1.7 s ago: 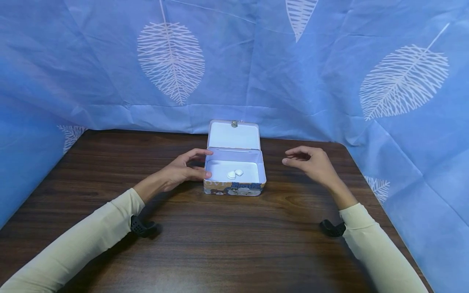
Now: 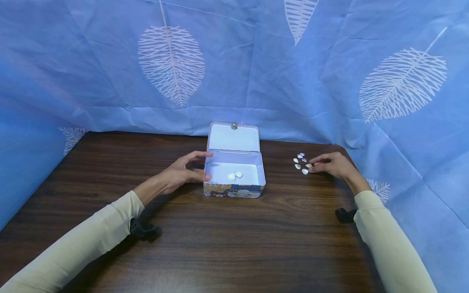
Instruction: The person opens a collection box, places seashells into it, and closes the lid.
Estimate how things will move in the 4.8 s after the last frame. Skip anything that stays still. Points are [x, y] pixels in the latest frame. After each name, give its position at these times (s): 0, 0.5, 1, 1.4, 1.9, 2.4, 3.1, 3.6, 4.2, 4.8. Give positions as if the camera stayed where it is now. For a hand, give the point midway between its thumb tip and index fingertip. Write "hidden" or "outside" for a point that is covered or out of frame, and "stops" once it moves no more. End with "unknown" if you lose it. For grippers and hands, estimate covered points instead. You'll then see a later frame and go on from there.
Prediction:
small white seashell with brown edge: [309, 165] [308, 168] [311, 165] [309, 160] [305, 160] [294, 158] [274, 155] [263, 149] [247, 153] [230, 165]
right hand: [314, 165] [315, 168] [316, 165] [315, 160] [311, 159] [300, 158] [280, 156] [269, 150] [255, 152] [260, 154]

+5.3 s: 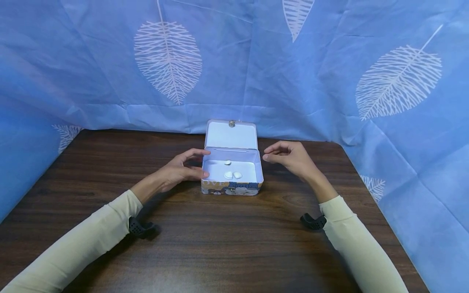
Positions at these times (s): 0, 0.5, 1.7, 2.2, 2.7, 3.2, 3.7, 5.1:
small white seashell with dark inside: [302, 169] [302, 169] [302, 169] [302, 170] [304, 169] [305, 163] [299, 157] [263, 145]
right hand: [270, 155] [284, 157] [309, 167] [308, 171] [308, 169] [309, 163] [304, 158] [270, 147]

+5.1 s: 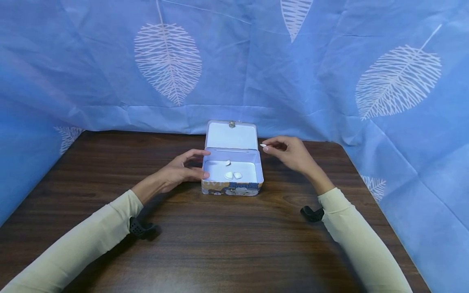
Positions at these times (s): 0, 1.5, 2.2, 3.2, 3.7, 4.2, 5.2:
small white seashell with dark inside: [263, 146] [230, 168] stops
right hand: [269, 147] [252, 150] [274, 151] [300, 156] [302, 166] [301, 167] [294, 166]

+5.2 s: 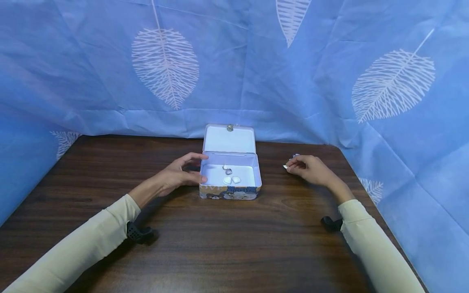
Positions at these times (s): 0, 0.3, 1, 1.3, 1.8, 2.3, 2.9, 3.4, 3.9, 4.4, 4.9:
small white seashell: [285, 167] [280, 163] [266, 159] [258, 155] [244, 153] [237, 162] [233, 173] stops
right hand: [292, 168] [288, 165] [272, 160] [266, 156] [251, 156] [244, 157] [256, 158] [279, 156] [301, 154] [304, 160] [304, 160]

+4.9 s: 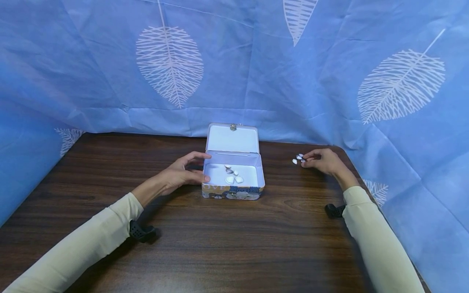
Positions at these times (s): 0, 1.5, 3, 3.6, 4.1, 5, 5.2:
small grayish-white seashell: [303, 161] [298, 161] [261, 156] [246, 158] [238, 164] [240, 173] [240, 173]
right hand: [308, 161] [301, 162] [265, 157] [250, 160] [241, 162] [263, 155] [273, 153]

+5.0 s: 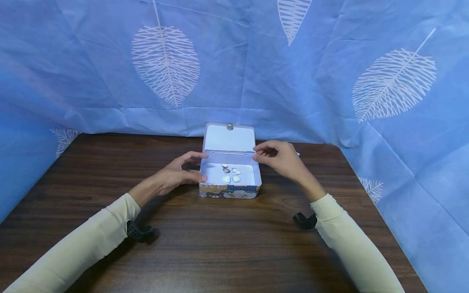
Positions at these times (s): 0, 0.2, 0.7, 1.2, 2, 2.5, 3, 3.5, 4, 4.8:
small white seashell: [291, 160] [291, 160] [291, 160] [291, 160] [291, 160] [291, 160] [287, 156] [277, 155] [272, 151] [255, 151]
right hand: [260, 154] [269, 152] [291, 148] [297, 157] [297, 161] [296, 162] [291, 158] [282, 157] [278, 153] [261, 153]

